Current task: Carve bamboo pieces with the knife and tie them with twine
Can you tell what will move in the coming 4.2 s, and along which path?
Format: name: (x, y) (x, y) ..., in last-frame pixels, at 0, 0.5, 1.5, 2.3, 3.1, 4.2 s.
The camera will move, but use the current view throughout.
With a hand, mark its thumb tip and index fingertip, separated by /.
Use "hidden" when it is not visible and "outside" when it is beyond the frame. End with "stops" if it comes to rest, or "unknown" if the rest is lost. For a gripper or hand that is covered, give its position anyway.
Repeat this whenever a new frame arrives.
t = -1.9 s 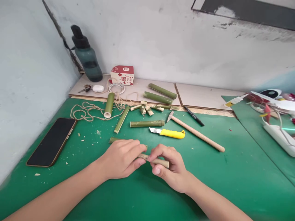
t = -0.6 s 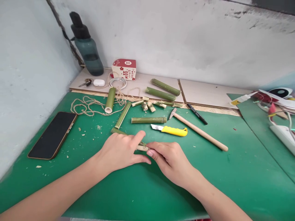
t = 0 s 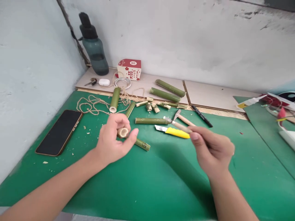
wooden-handled carving knife: (187, 130) (170, 147) (160, 150) (158, 154) (157, 158) (154, 149)
short whittled bamboo tube: (123, 132) (127, 137) (140, 142) (138, 141) (140, 144) hidden
left hand: (134, 131)/(126, 124) (136, 138)/(132, 135) (148, 149)/(146, 139) (145, 149)/(145, 138) (150, 159)/(146, 144) (148, 148)/(146, 147)
right hand: (195, 133)/(188, 132) (174, 149)/(172, 143) (162, 153)/(161, 151) (163, 161)/(157, 162) (166, 169)/(157, 171) (186, 148)/(173, 131)

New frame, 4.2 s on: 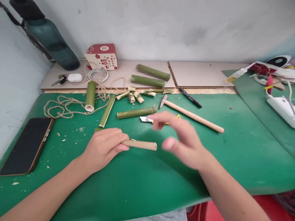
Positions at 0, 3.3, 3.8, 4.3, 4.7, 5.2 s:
wooden-handled carving knife: (136, 144) (123, 131) (121, 131) (120, 135) (119, 129) (118, 130)
small wooden-handled hammer: (192, 115) (229, 133) (197, 136) (174, 139) (220, 130) (173, 133)
left hand: (128, 145)/(128, 144) (114, 137)/(115, 138) (114, 136)/(115, 139) (114, 138)/(116, 139) (114, 134)/(116, 137) (114, 133)/(115, 138)
right hand: (163, 139)/(151, 121) (243, 131)/(219, 144) unknown

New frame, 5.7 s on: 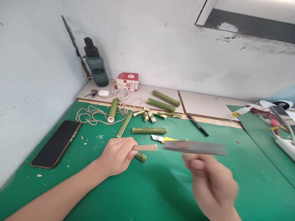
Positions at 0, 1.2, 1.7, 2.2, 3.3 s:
wooden-handled carving knife: (139, 148) (141, 151) (136, 141) (136, 143) (142, 144)
small wooden-handled hammer: (194, 162) (197, 143) (181, 151) hidden (195, 141)
left hand: (135, 148)/(134, 151) (138, 152)/(138, 154) (135, 142)/(135, 143) (134, 145)/(133, 148) (133, 146)/(137, 141)
right hand: (197, 156)/(191, 167) (181, 132)/(180, 129) (185, 148)/(178, 153) unknown

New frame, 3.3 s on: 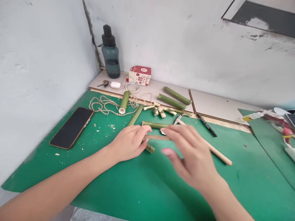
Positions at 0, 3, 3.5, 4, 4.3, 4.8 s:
short whittled bamboo tube: (143, 139) (141, 156) (154, 158) (144, 153) (150, 151) (150, 140)
left hand: (144, 138)/(149, 133) (152, 174)/(151, 151) (157, 166)/(162, 155) (157, 170)/(152, 142) (158, 164)/(161, 150) (153, 149)/(149, 135)

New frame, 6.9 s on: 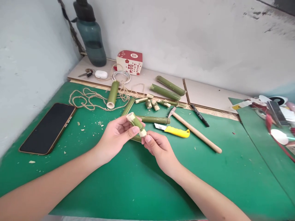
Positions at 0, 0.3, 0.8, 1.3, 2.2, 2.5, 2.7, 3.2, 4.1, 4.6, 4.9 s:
wooden-handled carving knife: (150, 141) (152, 142) (150, 137) (152, 139) (156, 138) (165, 143) (174, 149) (178, 153) (183, 149) (164, 146) (146, 134)
short whittled bamboo tube: (137, 124) (134, 125) (117, 117) (124, 125) (130, 125) (132, 128) (134, 131) (136, 134) (143, 144) (135, 151) hidden
left hand: (142, 127)/(141, 124) (140, 124)/(135, 120) (116, 104)/(118, 109) (125, 113)/(125, 116) (131, 119)/(126, 118) (135, 124)/(128, 122) (136, 128)/(130, 126) (138, 129)/(133, 128) (143, 145)/(144, 138) (145, 153)/(148, 154) (142, 142)/(139, 148)
right hand: (145, 135)/(144, 146) (145, 137)/(142, 141) (149, 138)/(146, 137) (150, 142)/(145, 139) (160, 144)/(157, 145) (166, 150)/(164, 142) (168, 152)/(174, 145) (174, 156)/(181, 159) (173, 150)/(184, 145) (159, 151)/(164, 143) (184, 118)/(176, 117)

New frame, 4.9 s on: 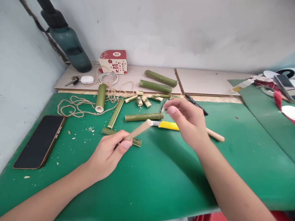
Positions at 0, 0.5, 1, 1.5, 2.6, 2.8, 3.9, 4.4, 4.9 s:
wooden-handled carving knife: (134, 134) (126, 122) (125, 123) (124, 124) (123, 123) (124, 127) (124, 126) (125, 125) (125, 124)
small wooden-handled hammer: (207, 131) (197, 119) (194, 112) (168, 121) (183, 115) (172, 122) (169, 122) (191, 113) hidden
left hand: (129, 142)/(129, 149) (122, 129)/(122, 133) (121, 127)/(119, 133) (120, 128)/(118, 133) stops
right hand: (169, 110)/(163, 111) (181, 110)/(181, 113) (191, 112)/(178, 116) (178, 119)/(169, 125) (189, 116)/(178, 124) (186, 115)/(176, 126) (181, 117)/(172, 128) (188, 116)/(174, 123) unknown

